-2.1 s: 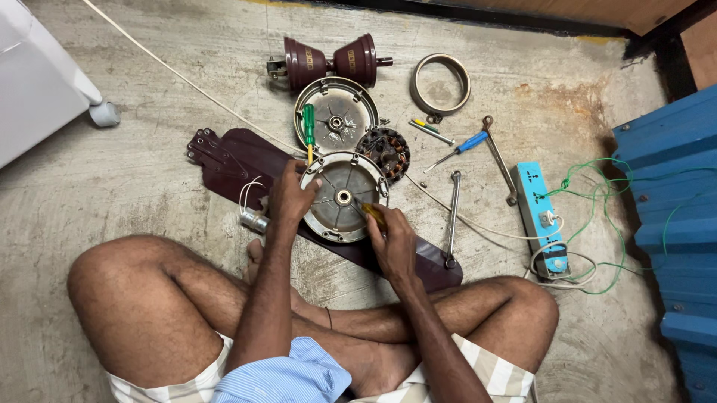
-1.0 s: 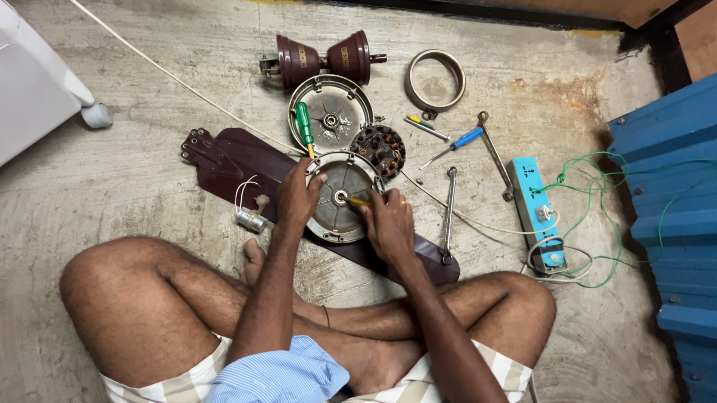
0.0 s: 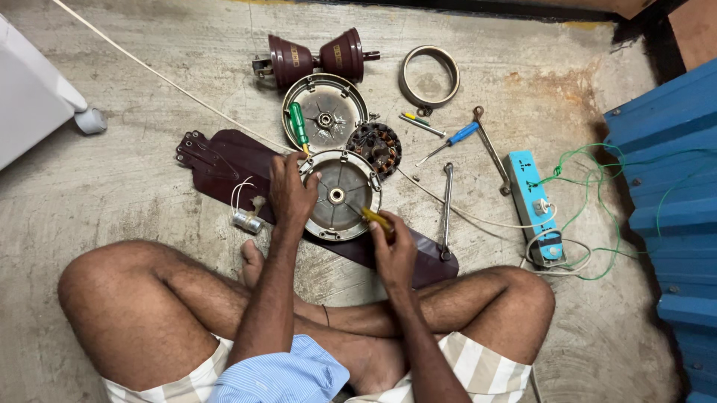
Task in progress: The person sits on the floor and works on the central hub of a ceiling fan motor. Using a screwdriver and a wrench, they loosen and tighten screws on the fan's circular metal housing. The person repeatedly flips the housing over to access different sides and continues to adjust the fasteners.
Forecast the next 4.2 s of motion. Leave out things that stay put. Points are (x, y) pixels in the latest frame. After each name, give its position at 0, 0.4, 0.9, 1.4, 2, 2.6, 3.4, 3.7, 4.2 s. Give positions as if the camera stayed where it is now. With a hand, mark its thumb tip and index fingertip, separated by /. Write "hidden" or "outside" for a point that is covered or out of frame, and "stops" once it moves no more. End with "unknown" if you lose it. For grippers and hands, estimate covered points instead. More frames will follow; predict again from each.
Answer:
amber-handled screwdriver: (370, 215) (363, 196) (357, 198) (352, 187) (346, 174) (354, 174) stops
silver ring wrench: (447, 210) (447, 210) (447, 210) (447, 210) (449, 206) (402, 171) (442, 128) (395, 151) (414, 134)
left hand: (318, 178)/(302, 157) (335, 195)/(343, 175) (339, 201)/(342, 178) (341, 194)/(350, 178) (347, 184)/(349, 173) stops
right hand: (374, 228)/(379, 216) (367, 204)/(375, 192) (361, 206)/(363, 192) (360, 190)/(353, 181) (427, 213)/(441, 201) (426, 196)/(427, 174) (413, 188)/(419, 160) (399, 195)/(402, 171) (418, 181)/(426, 152)

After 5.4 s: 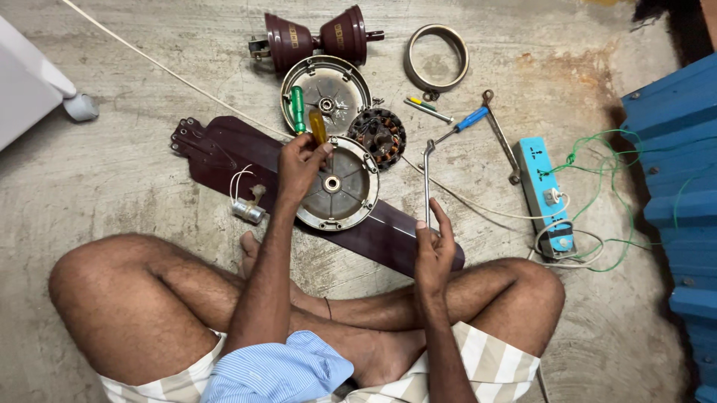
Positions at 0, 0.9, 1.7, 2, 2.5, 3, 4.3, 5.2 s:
amber-handled screwdriver: (320, 137) (334, 160) (354, 157) (342, 146) (352, 159) (358, 163) (355, 166) (276, 118)
silver ring wrench: (427, 194) (419, 200) (417, 191) (415, 194) (399, 181) (412, 155) (387, 184) (395, 199)
left hand: (330, 145)/(327, 141) (351, 171)/(330, 156) (361, 178)/(362, 148) (353, 163)/(345, 140) (360, 176)/(357, 151) (360, 177)/(356, 160) (356, 175)/(353, 162) (292, 129)/(273, 127)
right hand: (419, 225)/(432, 200) (413, 231)/(426, 207) (411, 227)/(425, 203) (409, 230)/(423, 205) (402, 218)/(412, 190) (409, 204)/(421, 175) (395, 210)/(401, 188) (388, 233)/(389, 228)

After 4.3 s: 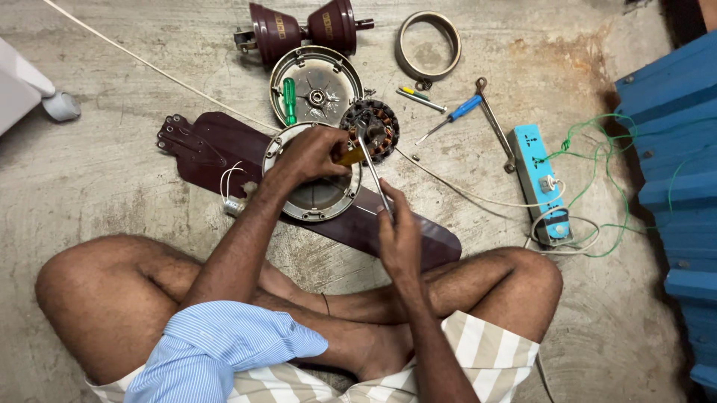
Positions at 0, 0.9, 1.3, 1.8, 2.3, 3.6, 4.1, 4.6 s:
round metal fan motor housing cover: (311, 172) (311, 172) (315, 186) (325, 191) (327, 199) stops
amber-handled screwdriver: (345, 159) (262, 113) (273, 142) (289, 161) (310, 156) (350, 169) stops
silver ring wrench: (375, 177) (387, 192) (374, 201) (388, 201) (394, 200) (404, 179) (418, 151) (383, 181)
left hand: (347, 169)/(343, 155) (278, 124)/(259, 122) (284, 151)/(267, 150) (297, 176)/(284, 171) (318, 174)/(306, 158) (350, 184)/(345, 164) stops
right hand: (386, 203)/(391, 180) (381, 227)/(383, 222) (366, 228)/(369, 226) (377, 221)/(379, 219) (381, 219)/(384, 216) (397, 212)/(403, 201) (415, 193)/(425, 170) (401, 196)/(405, 178)

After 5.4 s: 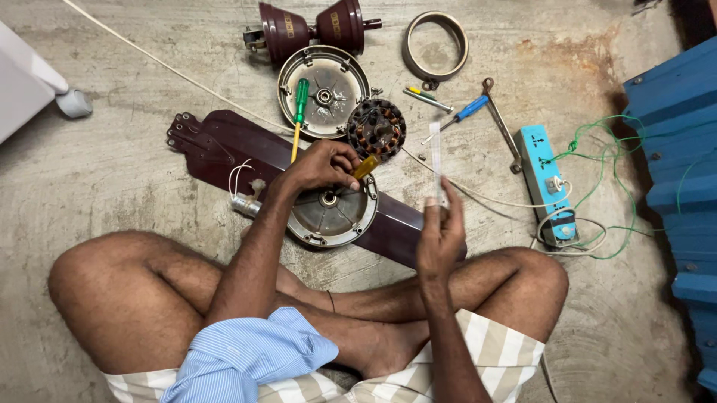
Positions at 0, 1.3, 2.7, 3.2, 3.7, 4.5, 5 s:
round metal fan motor housing cover: (329, 198) (325, 201) (312, 181) stops
amber-handled screwdriver: (361, 171) (301, 123) (325, 142) (329, 143) stops
silver ring wrench: (436, 166) (388, 213) (410, 190) (412, 171) (372, 149) (372, 143) (416, 100)
left hand: (355, 188)/(358, 167) (311, 134)/(309, 119) (335, 158)/(326, 132) stops
right hand: (428, 203)/(439, 184) (378, 228)/(374, 233) (394, 213)/(392, 217) (408, 203)/(406, 195) (385, 160)/(385, 145) (382, 166)/(381, 145) (405, 155)/(411, 129)

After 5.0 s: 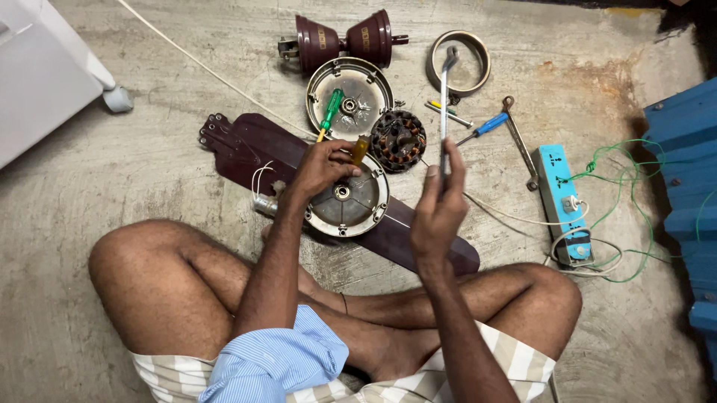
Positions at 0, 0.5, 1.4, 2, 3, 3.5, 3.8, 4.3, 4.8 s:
amber-handled screwdriver: (356, 157) (356, 163) (342, 147) (348, 152) (353, 153) (353, 154) (352, 154) (339, 143) (350, 154)
silver ring wrench: (444, 118) (389, 178) (420, 197) (428, 200) (397, 152) (425, 116) (421, 118) (408, 195) (399, 208)
left hand: (358, 173)/(355, 146) (360, 177)/(360, 152) (352, 160)/(341, 140) (354, 167)/(350, 143) (356, 170)/(353, 146) (355, 170)/(353, 146) (354, 170)/(351, 147) (351, 153)/(338, 137) (356, 170)/(350, 150)
right hand: (430, 169)/(437, 144) (393, 187)/(392, 169) (407, 227)/(398, 226) (412, 230)/(401, 230) (401, 161)/(397, 141) (416, 164)/(421, 142) (417, 166)/(425, 144) (405, 229)/(396, 230) (389, 234)/(381, 236)

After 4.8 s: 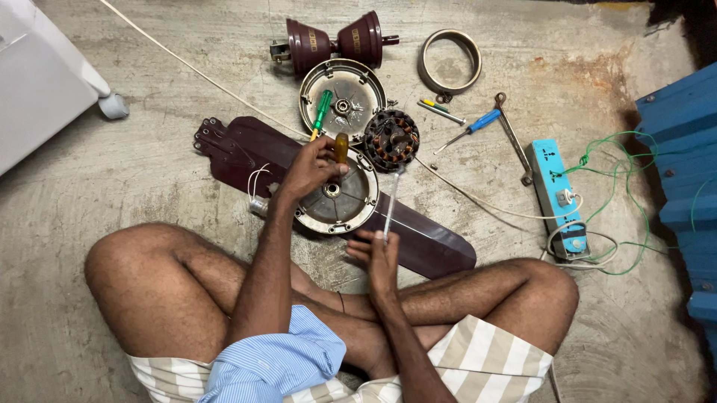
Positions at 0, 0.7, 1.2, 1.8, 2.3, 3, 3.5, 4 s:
amber-handled screwdriver: (341, 154) (349, 156) (357, 161) (363, 164) (358, 158) (362, 161) stops
silver ring wrench: (391, 207) (422, 198) (400, 157) (403, 152) (412, 166) (414, 155) (412, 159) (399, 171)
left hand: (347, 170)/(341, 151) (349, 171)/(349, 146) (357, 174)/(360, 152) (358, 177)/(362, 162) (355, 170)/(362, 156) (355, 173)/(363, 162) stops
right hand: (382, 232)/(374, 235) (407, 223)/(400, 222) (405, 190)/(408, 175) (418, 191)/(419, 181) (422, 193)/(423, 183) (426, 188)/(429, 172) (421, 187)/(422, 169) (407, 194)/(409, 179)

